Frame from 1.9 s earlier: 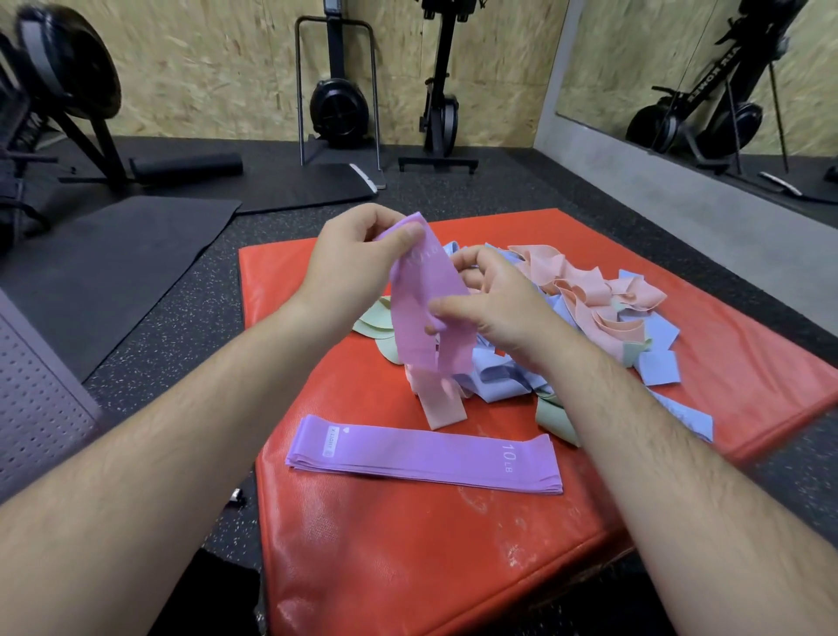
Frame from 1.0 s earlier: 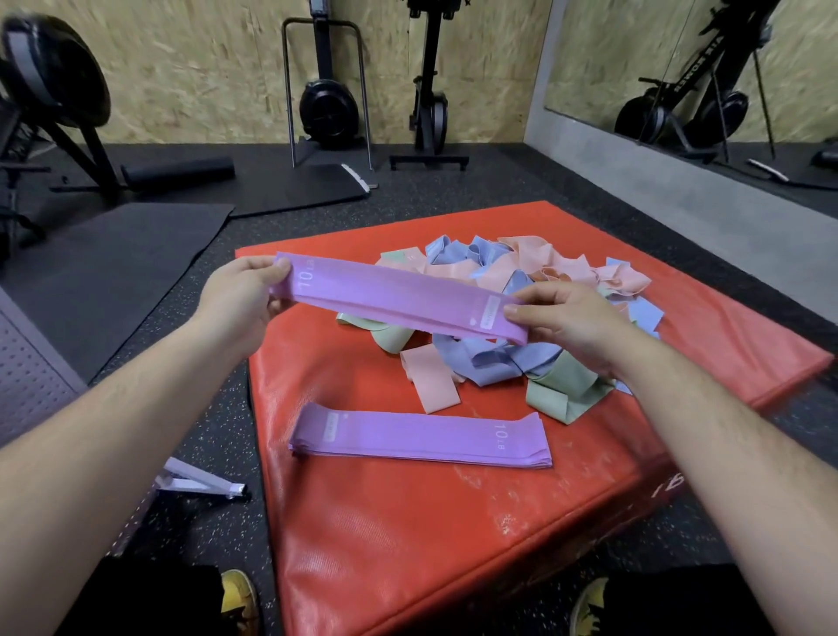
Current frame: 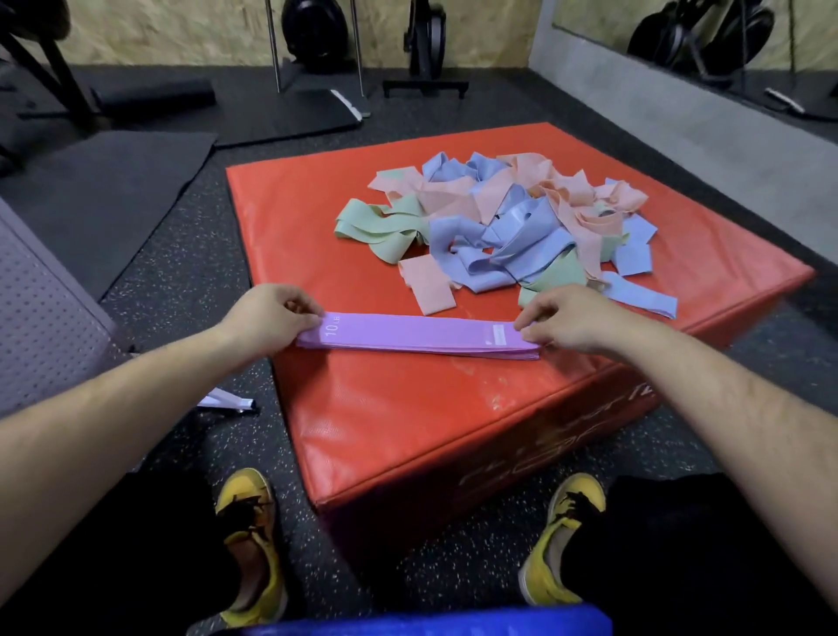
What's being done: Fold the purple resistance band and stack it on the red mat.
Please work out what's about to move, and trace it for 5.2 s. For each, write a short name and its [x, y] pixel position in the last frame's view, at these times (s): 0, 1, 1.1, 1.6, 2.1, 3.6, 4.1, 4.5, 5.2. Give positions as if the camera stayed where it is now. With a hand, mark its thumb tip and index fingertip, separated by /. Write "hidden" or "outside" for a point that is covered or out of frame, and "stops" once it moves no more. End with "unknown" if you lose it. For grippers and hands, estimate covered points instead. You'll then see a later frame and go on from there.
purple resistance band: [416, 332] [434, 341] stops
pile of blue, green and pink bands: [500, 229] [500, 229] [500, 229] [508, 226] [522, 156] [514, 222] [519, 199] [500, 211] [466, 203]
left hand: [317, 318]/[322, 317] [431, 274]/[430, 251] [447, 265]/[445, 224] [496, 240]/[484, 221] [492, 112]/[480, 111] [533, 214]/[527, 202] [487, 99]/[486, 109] [399, 140]/[401, 152] [427, 175]/[409, 169]
right hand: [528, 337]/[518, 331] [511, 274]/[511, 279] [509, 256]/[509, 257] [528, 240]/[543, 213] [566, 131]/[582, 126] [586, 239]/[583, 221] [651, 200]/[652, 190] [572, 185]/[567, 205] [432, 219]/[443, 202]

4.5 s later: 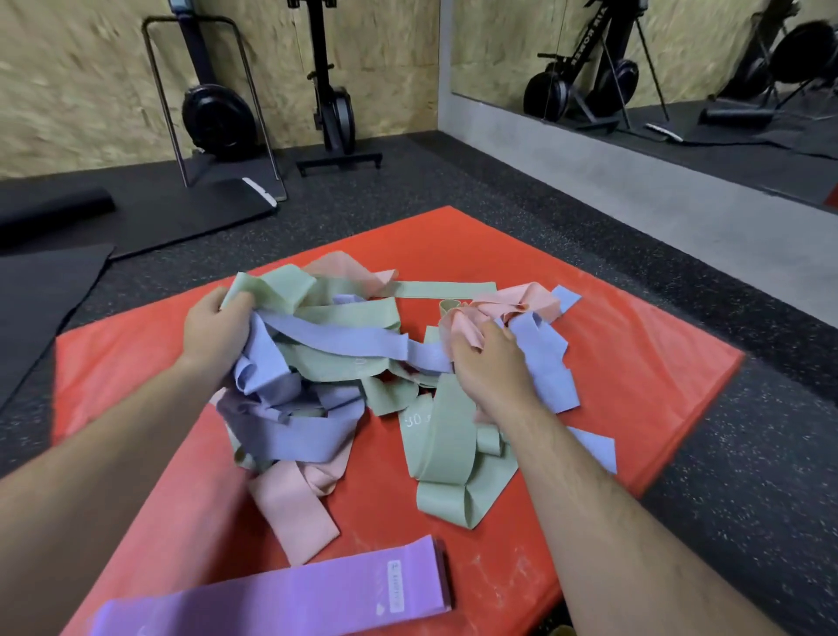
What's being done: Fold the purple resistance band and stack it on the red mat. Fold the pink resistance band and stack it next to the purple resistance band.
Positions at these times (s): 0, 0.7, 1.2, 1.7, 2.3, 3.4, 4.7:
stack of purple resistance bands: [275, 602] [275, 602] [275, 602] [275, 602] [275, 602] [275, 602] [344, 580]
pile of blue, green and pink bands: [386, 367] [350, 361] [391, 331] [403, 359] [402, 329] [403, 351] [403, 351]
left hand: [243, 305]/[250, 316] [282, 347]/[264, 334] [312, 309]/[283, 283] [342, 393]/[352, 381] [284, 224]/[293, 193] [356, 476]/[383, 414] outside/[357, 571]
right hand: [462, 329]/[465, 343] [304, 389]/[320, 358] [449, 234]/[445, 268] [454, 352]/[483, 348] [478, 361]/[469, 348] [406, 502]/[425, 486] outside/[405, 542]

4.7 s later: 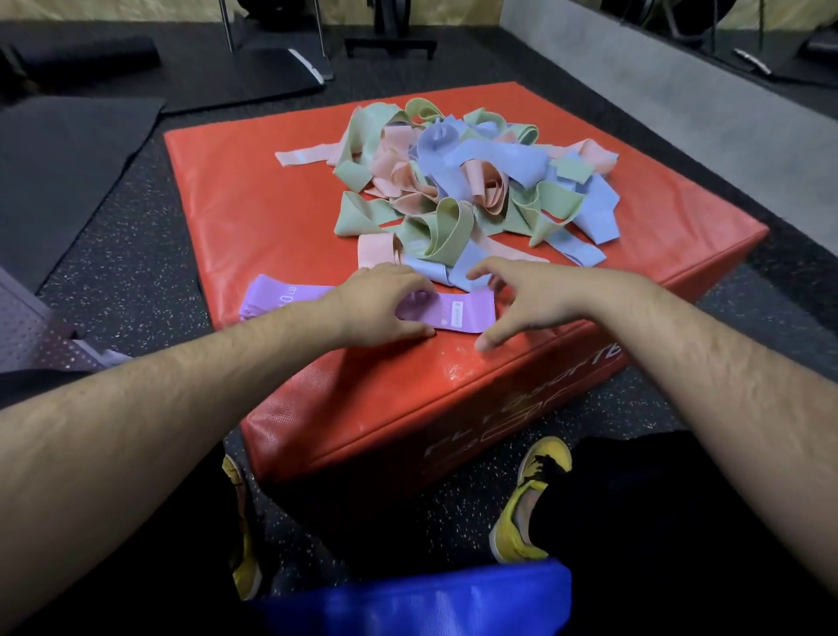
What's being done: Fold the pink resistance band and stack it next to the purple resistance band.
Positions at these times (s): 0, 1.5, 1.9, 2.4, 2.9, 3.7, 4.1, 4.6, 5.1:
stack of purple resistance bands: [416, 308] [399, 313] [374, 313] [368, 316] [379, 311] [326, 214] [259, 195] [219, 161] [220, 168]
left hand: [432, 334]/[430, 297] [372, 353]/[369, 298] [347, 337]/[341, 288] [350, 330]/[345, 273] [349, 309]/[333, 300] [323, 178]/[312, 177] [256, 167]/[246, 170] [210, 151]/[195, 134] [222, 173]/[211, 170]
right hand: [479, 349]/[470, 280] [450, 274]/[462, 270] [369, 289]/[384, 280] [341, 286]/[353, 309] [421, 309]/[441, 307] [334, 232]/[351, 213] [260, 201]/[268, 199] [234, 180]/[226, 151] [238, 174]/[236, 169]

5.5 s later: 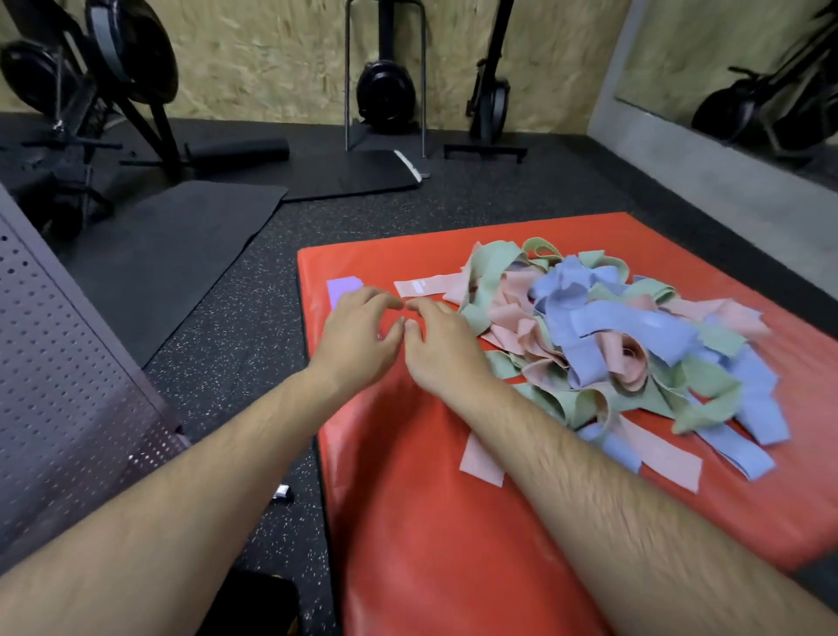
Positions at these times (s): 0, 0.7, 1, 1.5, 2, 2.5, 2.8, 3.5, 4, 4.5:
pink resistance band: hidden [547, 359] [551, 359] [533, 302] [536, 352] [496, 325] [507, 379] [483, 517] [498, 511] [498, 513]
left hand: [401, 322]/[398, 312] [550, 368]/[544, 358] [534, 362]/[543, 360] [500, 303]/[525, 279] [505, 300]/[494, 271] [397, 280]/[404, 271] [387, 351]/[399, 349] [363, 490]/[356, 488] [375, 496]/[383, 461] [428, 472]/[433, 470]
right hand: [414, 323]/[408, 306] [627, 377]/[608, 372] [575, 365]/[561, 354] [564, 307]/[551, 286] [510, 333]/[518, 316] [582, 380]/[605, 384] [638, 408]/[634, 410] [620, 560]/[581, 501] [635, 550]/[620, 521] [575, 504]/[592, 504]

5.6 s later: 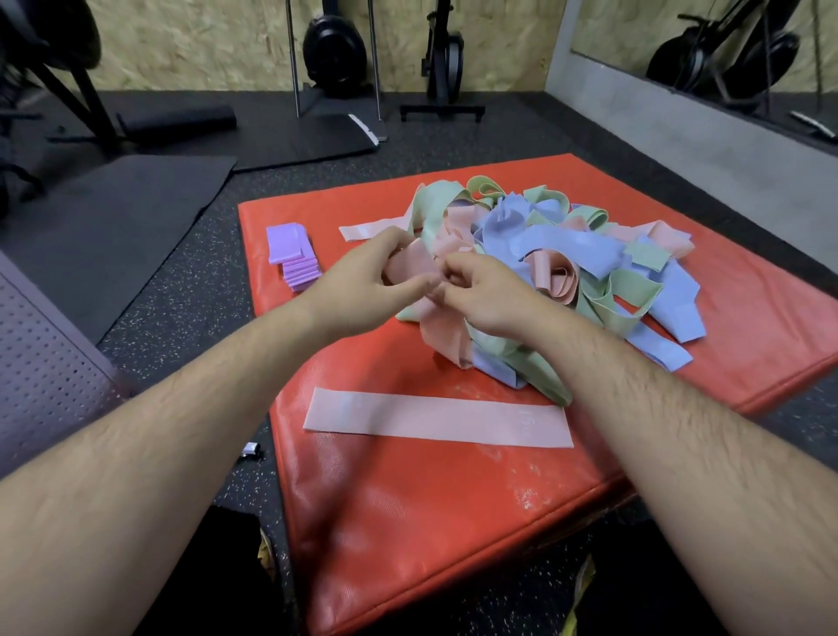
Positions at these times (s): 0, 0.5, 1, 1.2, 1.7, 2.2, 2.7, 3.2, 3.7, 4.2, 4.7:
pink resistance band: [432, 295] [413, 270] [401, 241] [406, 238] [416, 263] [435, 328] [436, 411] [441, 415] stops
left hand: [431, 274]/[418, 260] [354, 210]/[352, 227] [310, 190]/[315, 204] [298, 189]/[306, 202] [303, 216]/[313, 226] [315, 296]/[311, 304] [327, 390]/[319, 384] [370, 430]/[372, 403] [406, 428]/[404, 401] [453, 292]/[462, 267] [442, 248]/[470, 233]
right hand: [428, 286]/[449, 297] [456, 314]/[464, 307] [493, 265]/[491, 267] [501, 244]/[500, 230] [531, 291]/[521, 260] [567, 341]/[560, 328] [555, 414]/[546, 408] [532, 432]/[523, 405] [508, 422]/[506, 394] [498, 307]/[471, 289] [467, 262]/[480, 241]

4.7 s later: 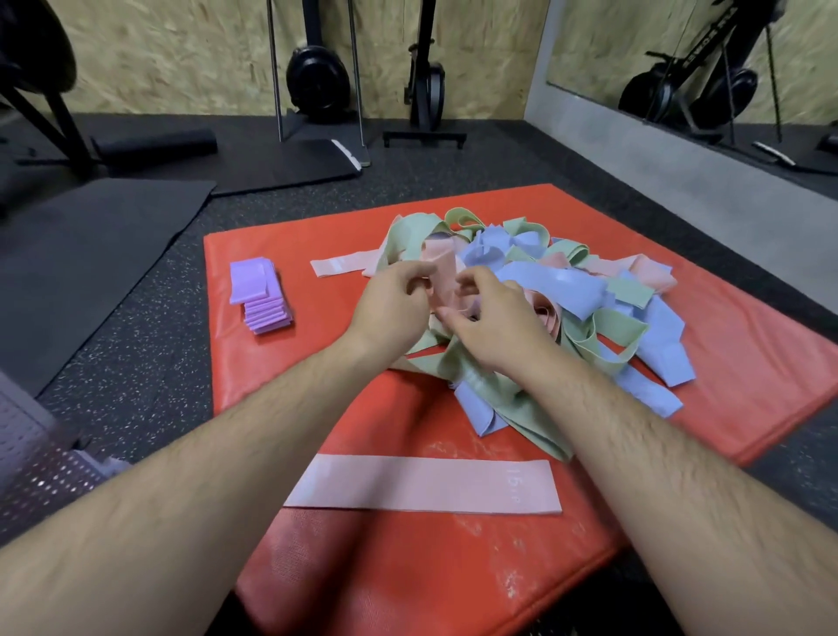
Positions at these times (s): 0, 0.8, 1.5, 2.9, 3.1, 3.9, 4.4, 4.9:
pink resistance band: [444, 282] [430, 303] [413, 354] [421, 419] [420, 453] [407, 485] [424, 485] [424, 485]
left hand: [413, 292]/[444, 274] [412, 244]/[398, 200] [403, 273]/[404, 283] [284, 402]/[292, 385] [280, 438]/[287, 417] [275, 474]/[281, 461] [341, 403]/[344, 407] [481, 350]/[493, 328]
right hand: [441, 306]/[455, 282] [426, 238]/[419, 246] [397, 317]/[418, 309] [554, 440]/[550, 403] [545, 468]/[545, 447] [530, 493]/[521, 480] [524, 419]/[521, 417] [510, 346]/[510, 344]

